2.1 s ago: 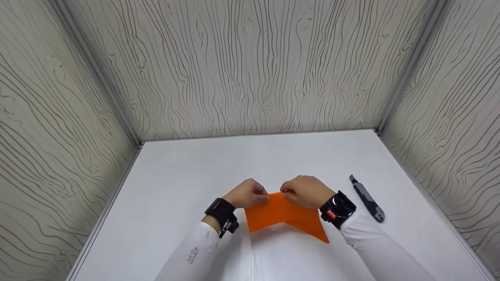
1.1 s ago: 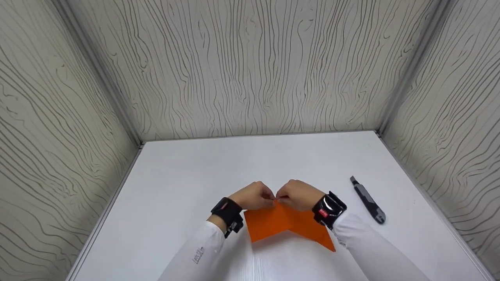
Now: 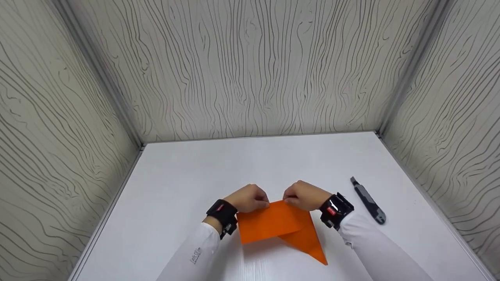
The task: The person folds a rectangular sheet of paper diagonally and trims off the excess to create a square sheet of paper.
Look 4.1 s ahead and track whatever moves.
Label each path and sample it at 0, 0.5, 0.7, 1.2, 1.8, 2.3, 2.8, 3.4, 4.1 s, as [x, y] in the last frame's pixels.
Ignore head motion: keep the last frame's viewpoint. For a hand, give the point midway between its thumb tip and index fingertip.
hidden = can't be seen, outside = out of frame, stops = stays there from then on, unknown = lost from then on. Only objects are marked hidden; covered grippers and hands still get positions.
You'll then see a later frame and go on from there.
orange sheet of paper: [281, 223] [282, 223] [282, 224] [282, 223] [284, 222] [285, 223] [286, 219] [287, 214] [282, 207]
left hand: [274, 213] [273, 213] [272, 214] [271, 214] [264, 214] [264, 214] [260, 210] [257, 202] [251, 188]
right hand: [291, 209] [295, 210] [296, 210] [298, 211] [305, 210] [306, 209] [308, 204] [313, 202] [310, 201]

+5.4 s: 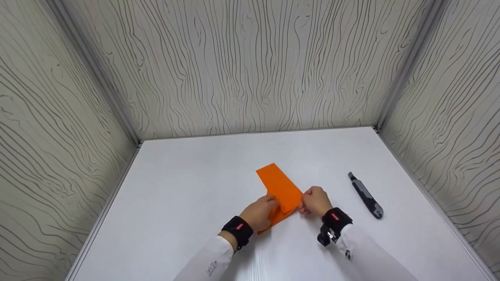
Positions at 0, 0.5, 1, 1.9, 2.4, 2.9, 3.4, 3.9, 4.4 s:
black and grey utility knife: [366, 196] [366, 196] [366, 196] [357, 188] [329, 200] [311, 217] [311, 215] [314, 214] [315, 214]
right hand: [310, 205] [309, 213] [321, 205] [365, 205] [337, 210] [317, 227] [317, 226] [321, 226] [321, 226]

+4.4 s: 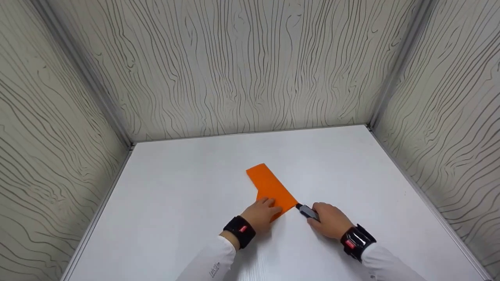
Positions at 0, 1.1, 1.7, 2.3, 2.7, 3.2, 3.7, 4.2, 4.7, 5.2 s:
right hand: [316, 225] [319, 221] [319, 218] [319, 216] [319, 215] [318, 216] [318, 218] [315, 221] [310, 224] [311, 223]

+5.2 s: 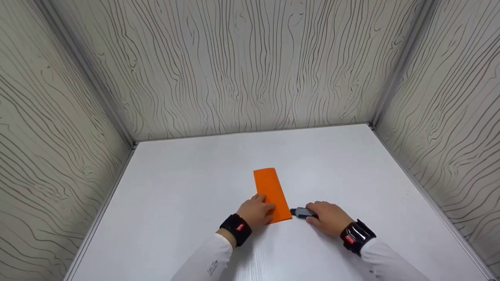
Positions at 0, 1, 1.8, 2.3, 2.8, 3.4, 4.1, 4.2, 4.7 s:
black and grey utility knife: [305, 212] [305, 210] [305, 208] [303, 207] [303, 206] [302, 204] stops
right hand: [313, 222] [312, 219] [311, 218] [310, 217] [311, 215] [310, 214] stops

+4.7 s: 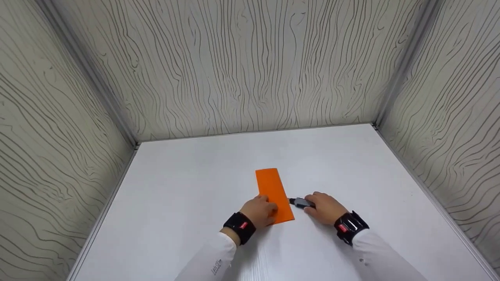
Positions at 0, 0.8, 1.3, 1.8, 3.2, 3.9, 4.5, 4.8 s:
orange sheet of paper: [275, 194] [276, 194] [275, 194] [275, 195] [276, 195] [277, 203] [282, 212] [282, 212]

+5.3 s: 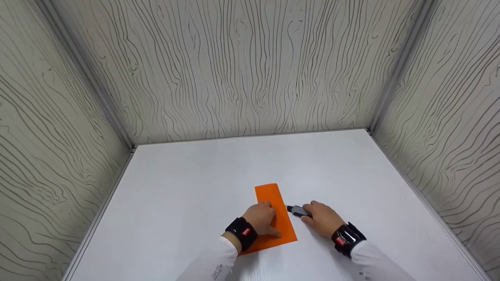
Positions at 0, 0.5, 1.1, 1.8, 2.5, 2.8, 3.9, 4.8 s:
black and grey utility knife: [301, 212] [300, 210] [301, 210] [297, 207] [297, 206] [296, 205] [296, 202] [295, 200]
right hand: [308, 221] [308, 220] [308, 220] [306, 218] [305, 216] [305, 216] [304, 213] [303, 210]

